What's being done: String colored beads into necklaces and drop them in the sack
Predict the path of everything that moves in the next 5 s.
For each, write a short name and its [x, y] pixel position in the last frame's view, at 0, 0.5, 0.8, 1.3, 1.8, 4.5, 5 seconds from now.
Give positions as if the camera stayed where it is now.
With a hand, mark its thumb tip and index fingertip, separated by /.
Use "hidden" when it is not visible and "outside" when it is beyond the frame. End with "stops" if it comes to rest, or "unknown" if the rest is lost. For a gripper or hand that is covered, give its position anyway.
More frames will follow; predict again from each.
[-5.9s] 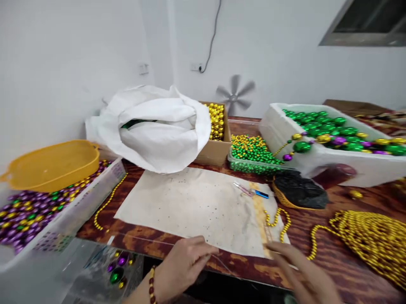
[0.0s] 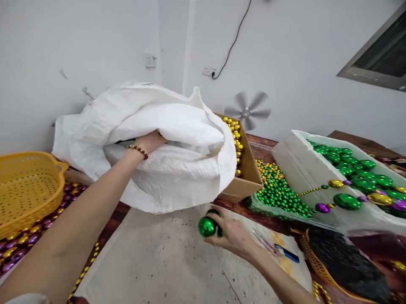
white woven sack: hidden [173, 148] [173, 148] [173, 148] [171, 151] [161, 140] [161, 140]
large green bead: [207, 226] [195, 227] [188, 227] [176, 227] stops
handful of large green beads: hidden [178, 220] [181, 208] [177, 210] [178, 218] [183, 205] [183, 205]
right hand: [208, 240]/[206, 219] [186, 215]/[183, 195] [194, 213]/[189, 199] [223, 197]/[223, 194] [219, 177]/[221, 186] [210, 162]/[208, 154] [219, 159]/[218, 155]

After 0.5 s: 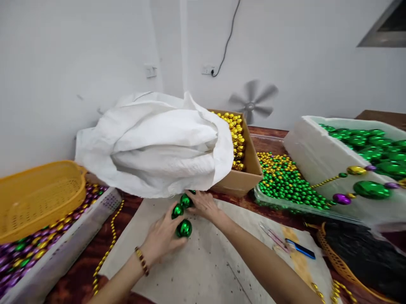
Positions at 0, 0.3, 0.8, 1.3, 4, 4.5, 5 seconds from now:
large green bead: [195, 219] [188, 220] [178, 221] stops
handful of large green beads: [181, 215] [186, 204] [182, 206] [180, 212] [180, 204] stops
handful of medium gold beads: hidden hidden hidden hidden hidden [216, 151] [219, 138]
left hand: [180, 239]/[184, 223] [183, 221]/[183, 205] [180, 221]/[177, 198] [172, 211]/[174, 202] [205, 144]/[210, 140] unknown
right hand: [187, 210]/[184, 191] [196, 207]/[191, 194] [219, 190]/[221, 188] [210, 170]/[214, 179] [209, 158]/[207, 151] [217, 154]/[217, 151] [226, 143]/[218, 139]

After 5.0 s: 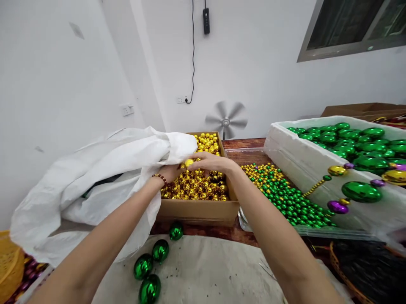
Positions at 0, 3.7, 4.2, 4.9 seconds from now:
white woven sack: [101, 186] hidden hidden [161, 183]
handful of medium gold beads: [190, 164] [195, 260] stops

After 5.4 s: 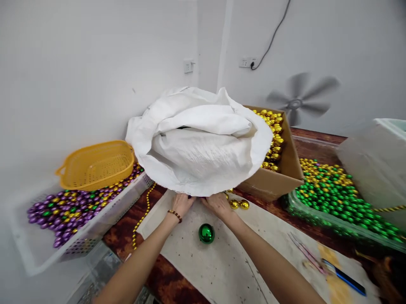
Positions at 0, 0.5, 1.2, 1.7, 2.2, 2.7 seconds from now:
handful of small purple beads: hidden hidden hidden [86, 218] [67, 218] [74, 221]
left hand: [196, 195]/[193, 191] [182, 212]/[182, 204] [88, 224]/[91, 218] [96, 218]/[99, 213] [73, 204]/[71, 208] [83, 205]/[85, 208]
right hand: [203, 198]/[207, 195] [207, 201]/[211, 203] [201, 192]/[200, 189] [202, 202]/[202, 199] [211, 205]/[210, 202] [210, 208]/[210, 206]

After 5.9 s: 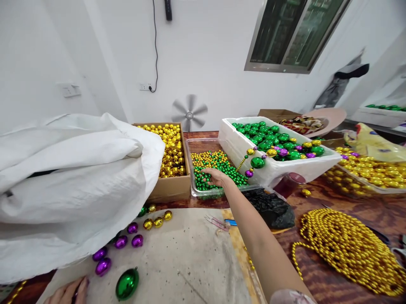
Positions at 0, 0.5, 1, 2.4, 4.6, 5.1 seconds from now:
handful of small purple beads: hidden hidden [75, 295] [75, 303] stops
handful of small green beads: [206, 177] [207, 178] [193, 189] [170, 242] stops
right hand: [202, 169]/[200, 171] [202, 172]/[201, 172] [187, 178]/[183, 185] [201, 176]/[203, 173] [204, 152]/[205, 156] [198, 155]/[198, 160]

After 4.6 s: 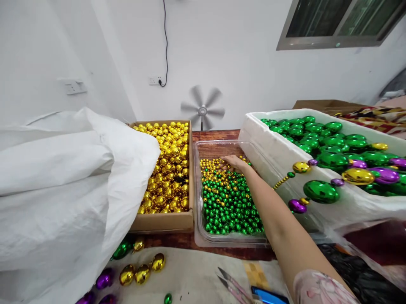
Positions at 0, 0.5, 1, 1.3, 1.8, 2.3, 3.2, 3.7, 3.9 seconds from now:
handful of small gold beads: [227, 162] [218, 171] [223, 186] [227, 185] [175, 265] outside outside stops
right hand: [218, 159]/[219, 164] [209, 165]/[209, 172] [215, 189]/[216, 188] [219, 179]/[218, 182] outside outside outside outside outside

